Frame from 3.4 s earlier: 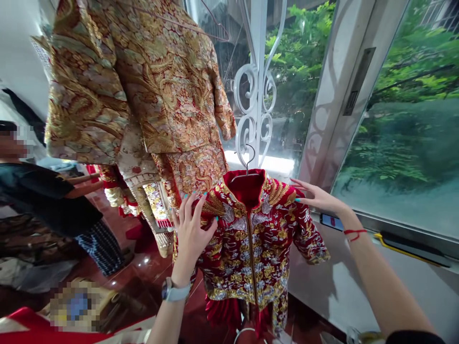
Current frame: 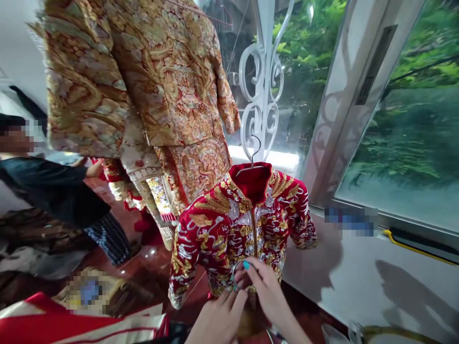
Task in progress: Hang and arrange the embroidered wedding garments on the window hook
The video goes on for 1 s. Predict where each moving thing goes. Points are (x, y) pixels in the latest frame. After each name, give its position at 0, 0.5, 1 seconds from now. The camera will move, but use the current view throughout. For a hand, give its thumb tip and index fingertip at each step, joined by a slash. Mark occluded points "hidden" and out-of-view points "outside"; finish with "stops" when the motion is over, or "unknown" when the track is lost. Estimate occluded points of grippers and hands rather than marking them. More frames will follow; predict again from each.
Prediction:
left hand: (234, 337)/(251, 298) (250, 267)/(263, 248) (251, 255)/(267, 245)
right hand: (241, 264)/(230, 267) (271, 212)/(275, 205) (281, 209)/(271, 201)

